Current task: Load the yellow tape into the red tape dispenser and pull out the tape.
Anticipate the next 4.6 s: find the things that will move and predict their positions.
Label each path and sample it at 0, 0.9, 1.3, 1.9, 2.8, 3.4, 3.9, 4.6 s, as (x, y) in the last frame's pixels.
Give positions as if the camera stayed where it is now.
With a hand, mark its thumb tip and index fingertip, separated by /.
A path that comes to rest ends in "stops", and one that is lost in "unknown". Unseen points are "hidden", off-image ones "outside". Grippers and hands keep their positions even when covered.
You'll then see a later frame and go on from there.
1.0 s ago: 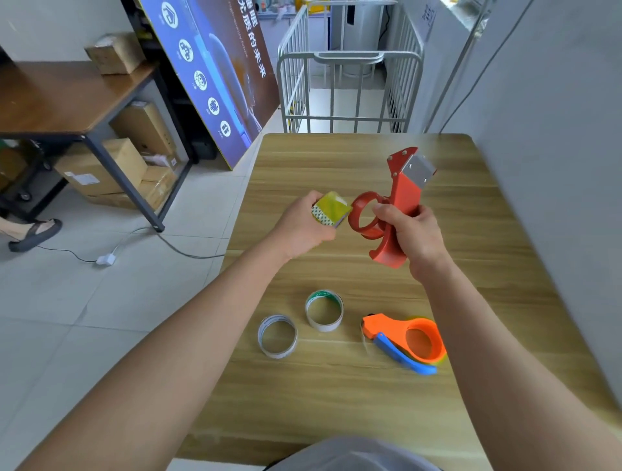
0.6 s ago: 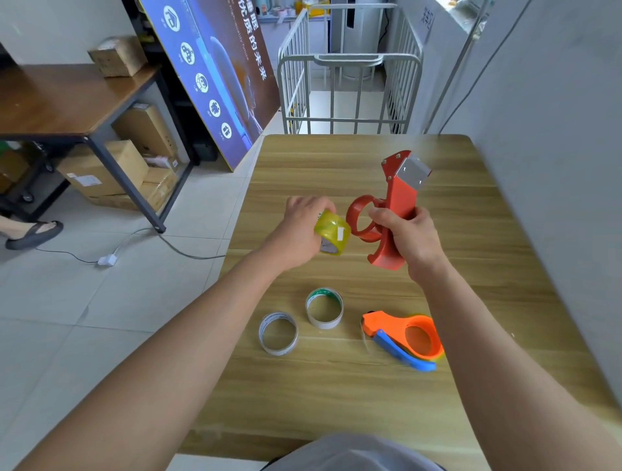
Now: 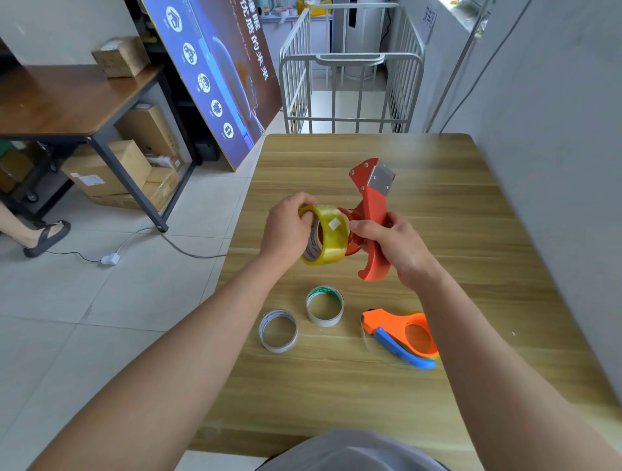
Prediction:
yellow tape roll: (324, 234) (337, 225) (328, 226) (334, 220) (324, 239) (331, 224) hidden hidden
red tape dispenser: (372, 218) (375, 218) (366, 222) (369, 225) (355, 221) (335, 252) (332, 252) (329, 257)
left hand: (307, 210)/(317, 201) (343, 220)/(345, 218) (350, 209)/(307, 206) (348, 239)/(328, 188) (331, 216)/(333, 219) (325, 226)/(338, 207) (323, 224)/(328, 219) (298, 236)/(315, 234)
right hand: (350, 225)/(358, 218) (348, 233)/(367, 217) (339, 240)/(359, 218) (341, 257)/(357, 217) (334, 259)/(341, 217) (339, 281)/(329, 245) (335, 284)/(326, 255) (331, 284)/(321, 260)

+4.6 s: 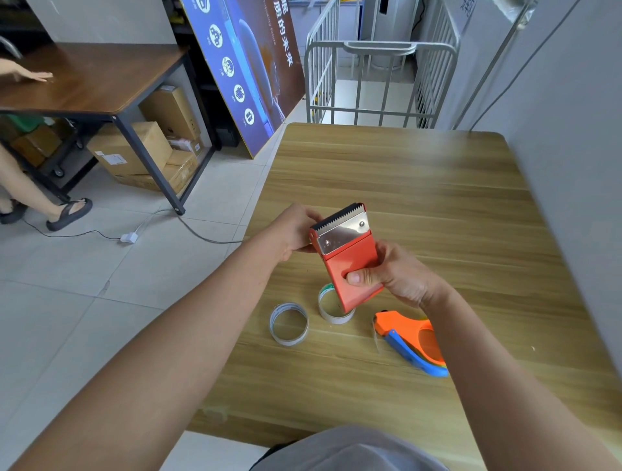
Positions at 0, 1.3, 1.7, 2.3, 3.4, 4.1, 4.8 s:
red tape dispenser: (348, 256) (349, 266) (348, 268) (340, 263) (332, 228) (349, 226) (395, 241)
left hand: (317, 231)/(334, 230) (316, 209)/(311, 206) (284, 192)/(279, 191) (287, 190)/(283, 184) (312, 240)/(331, 215) (328, 225)/(342, 206) (361, 243)/(375, 231)
right hand: (348, 284)/(339, 259) (347, 281)/(342, 277) (346, 277)/(345, 279) (328, 261)/(340, 269) (330, 207)/(334, 233) (357, 194)/(354, 229) (395, 231)/(404, 247)

